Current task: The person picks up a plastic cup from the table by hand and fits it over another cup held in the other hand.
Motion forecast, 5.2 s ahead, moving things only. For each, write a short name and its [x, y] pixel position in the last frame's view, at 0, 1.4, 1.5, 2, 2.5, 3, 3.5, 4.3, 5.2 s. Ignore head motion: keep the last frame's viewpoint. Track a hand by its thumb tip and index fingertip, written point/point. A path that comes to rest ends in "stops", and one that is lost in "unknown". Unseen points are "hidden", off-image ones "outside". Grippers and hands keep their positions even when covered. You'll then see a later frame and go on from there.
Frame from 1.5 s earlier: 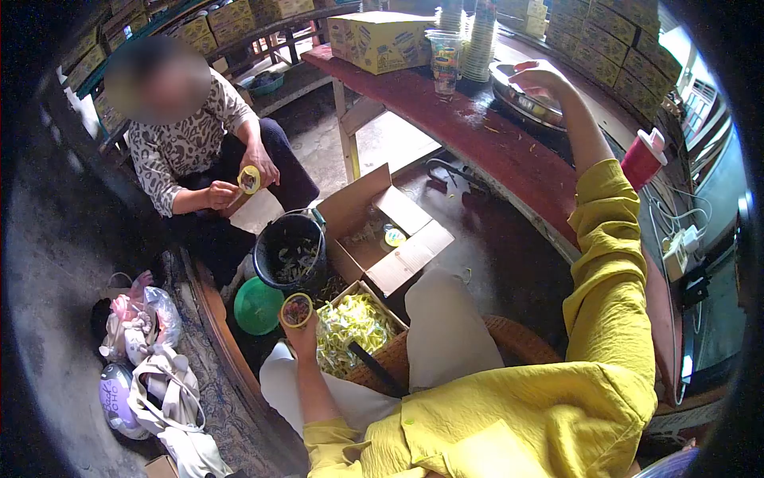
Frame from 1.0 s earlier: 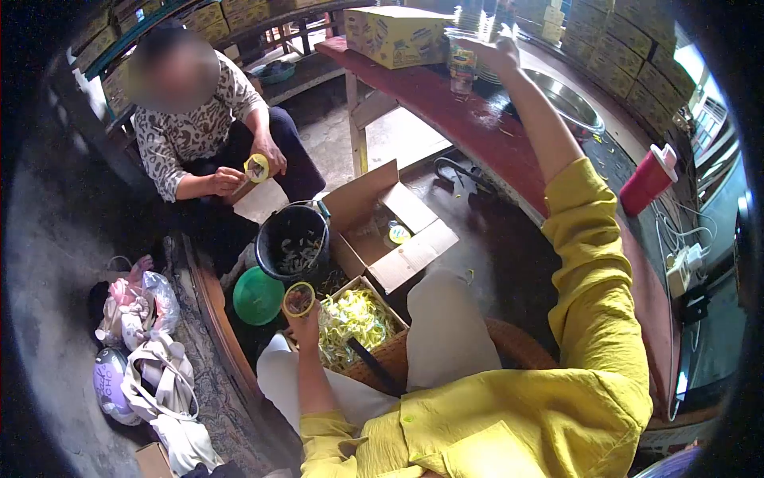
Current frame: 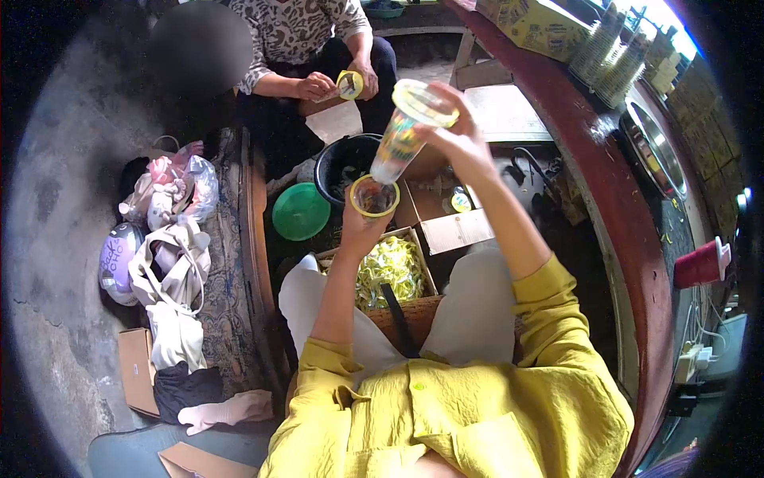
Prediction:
clear printed plastic cup stack: [406, 131] [370, 173] [365, 172] [369, 168] [362, 170] [432, 67] [586, 64] stops
open yellow-rimmed plastic cup: [374, 197] [379, 198] [378, 195] [377, 175] [364, 165] [437, 59] [592, 58] hidden hidden
left hand: [393, 210]/[369, 182] [386, 172]/[379, 153] [373, 165]/[369, 152] [308, 198]/[316, 203] [273, 192]/[278, 194] [277, 194]/[282, 195] [281, 199]/[285, 201] [298, 197]/[301, 198] [329, 202]/[315, 197]
right hand: [416, 132]/[430, 88] [395, 165]/[396, 129] [393, 204]/[396, 174] [383, 186]/[392, 176] [366, 168]/[366, 155] [439, 40]/[450, 29] [592, 32]/[601, 26] [498, 83]/[502, 73] [447, 213]/[466, 198]

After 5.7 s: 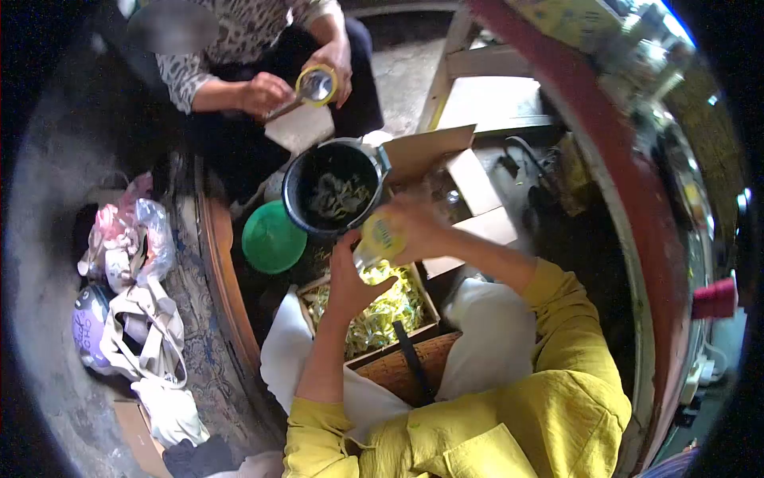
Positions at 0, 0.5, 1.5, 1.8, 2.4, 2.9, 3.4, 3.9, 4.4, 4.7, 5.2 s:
plastic cup with yellow Lemon lid: [380, 243] [329, 289] [336, 295] [331, 304] [346, 280] [354, 278] [354, 274] [359, 274] [357, 274] [357, 276] [346, 271]
small knife: hidden hidden [718, 149] [370, 252] [357, 291] [366, 277] [362, 278] [366, 277] [366, 278] [367, 280] [384, 290]
left hand: [391, 277]/[356, 233] [352, 290]/[330, 273] [361, 299]/[330, 283] [363, 303]/[319, 285] [375, 287]/[339, 266] [380, 283]/[346, 259] [378, 283]/[343, 258] [383, 285]/[350, 261] [381, 282]/[350, 258] [381, 283]/[348, 258] [369, 275]/[335, 254]
right hand: [391, 264]/[382, 223] [692, 181]/[710, 149] [714, 173]/[718, 154] [402, 264]/[395, 244] [381, 301]/[366, 287] [392, 291]/[376, 280] [388, 292]/[373, 280] [391, 291]/[374, 281] [392, 295]/[375, 281] [395, 291]/[377, 282] [418, 290]/[399, 285]

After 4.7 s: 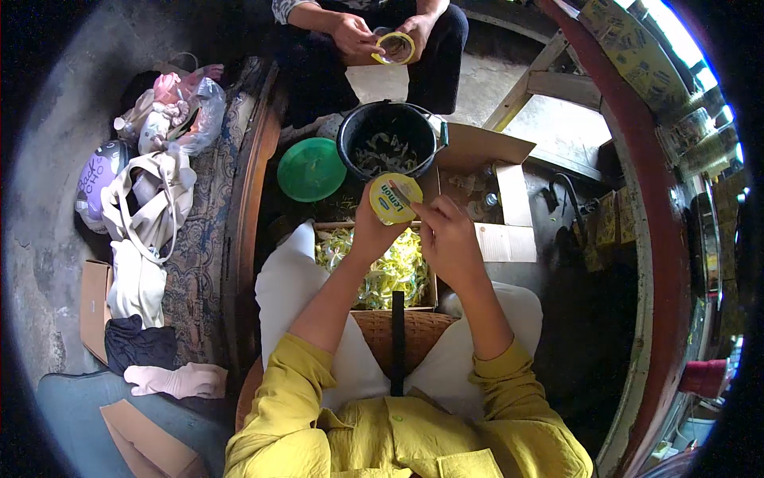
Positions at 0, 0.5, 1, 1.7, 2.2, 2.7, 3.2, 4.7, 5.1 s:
plastic cup with yellow Lemon lid: [395, 200] [385, 193] [407, 209] [410, 215] [412, 215] [412, 215] [412, 215] [373, 162] [380, 164]
small knife: [407, 201] [422, 213] [429, 206] [431, 208] [432, 208] [430, 209] [438, 207] [465, 179] [465, 179]
left hand: [413, 219]/[393, 182] [404, 208]/[381, 176] [419, 235]/[409, 191] [421, 242]/[413, 197] [422, 245]/[413, 197] [424, 244]/[415, 197] [423, 243]/[413, 195] [385, 169]/[370, 159] [386, 174]/[370, 160]
right hand: [429, 222]/[416, 206] [452, 227]/[438, 213] [458, 211]/[444, 203] [450, 217]/[433, 210] [454, 214]/[439, 208] [454, 216]/[440, 208] [468, 209]/[457, 203] [487, 191]/[485, 181] [488, 191]/[485, 181]

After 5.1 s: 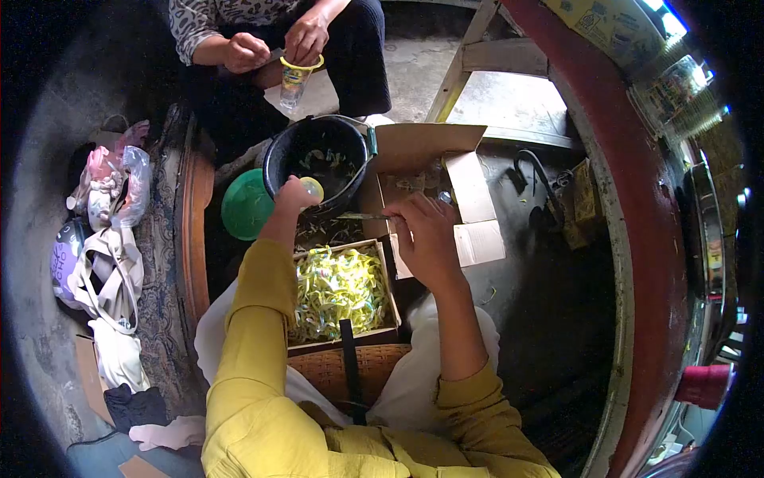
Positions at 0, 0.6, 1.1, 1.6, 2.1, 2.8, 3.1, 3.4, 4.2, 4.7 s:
plastic cup with yellow Lemon lid: [309, 191] [310, 193] [303, 186] [301, 182] [295, 165] [301, 159] [298, 183] [303, 194] [301, 190] [292, 184]
left hand: [316, 201]/[298, 188] [307, 206]/[294, 190] [301, 195]/[288, 181] [299, 187]/[285, 175] [293, 171]/[278, 160] [302, 168]/[292, 160] [297, 195]/[288, 181] [301, 196]/[291, 183] [305, 197]/[291, 186] [302, 197]/[284, 182]

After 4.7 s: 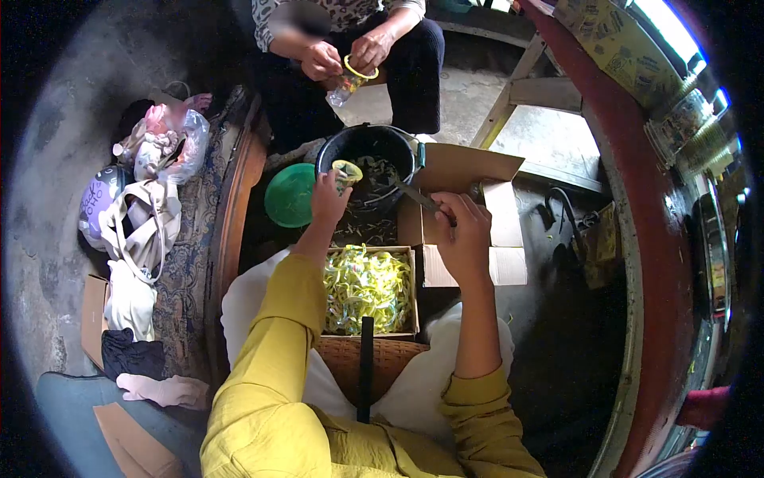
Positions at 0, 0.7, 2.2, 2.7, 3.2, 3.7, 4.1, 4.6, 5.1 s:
plastic cup with yellow Lemon lid: [345, 177] [338, 235] [350, 248] [352, 248] [358, 257] [354, 260] [356, 263] [352, 275] [348, 259]
small knife: [421, 198] [409, 192] [373, 237] [371, 242] [377, 240] [378, 247] [378, 248] [370, 257] [365, 248]
left hand: [352, 190]/[338, 174] [319, 228]/[338, 217] [347, 270]/[330, 231] [351, 274]/[332, 232] [356, 287]/[346, 243] [355, 289]/[344, 245] [355, 298]/[351, 256] [348, 319]/[362, 281] [347, 289]/[342, 243]
right hand: [443, 215]/[438, 199] [414, 224]/[415, 210] [395, 249]/[387, 240] [392, 250]/[387, 243] [398, 244]/[385, 237] [400, 246]/[388, 212] [394, 250]/[384, 216] [391, 251]/[378, 219] [401, 248]/[388, 224]

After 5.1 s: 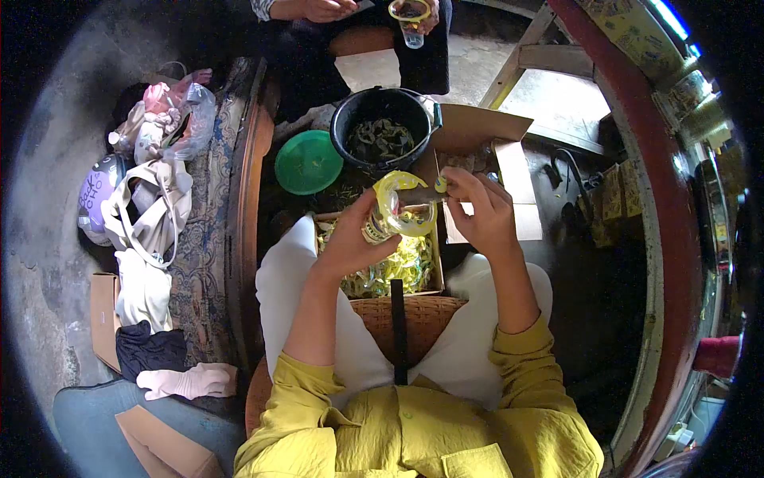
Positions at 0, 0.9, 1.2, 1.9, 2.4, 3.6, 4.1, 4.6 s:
plastic cup with yellow Lemon lid: [399, 209] [366, 212] [344, 198] [311, 189] [344, 191] [377, 204] [389, 212] [396, 230]
small knife: [423, 195] [409, 221] [412, 217] [395, 254] [410, 181] [399, 198] [407, 208] [414, 225]
left hand: [399, 240]/[390, 195] [385, 240]/[372, 196] [365, 224]/[348, 188] [339, 208]/[314, 175] [361, 218]/[337, 178] [391, 231]/[370, 190] [396, 242]/[384, 202] [392, 285]/[411, 248]
right hand: [456, 194]/[448, 169] [432, 233]/[424, 222] [422, 238]/[415, 223] [411, 259]/[395, 251] [433, 194]/[428, 186] [428, 195]/[424, 172] [427, 198]/[428, 173] [431, 210]/[433, 175]

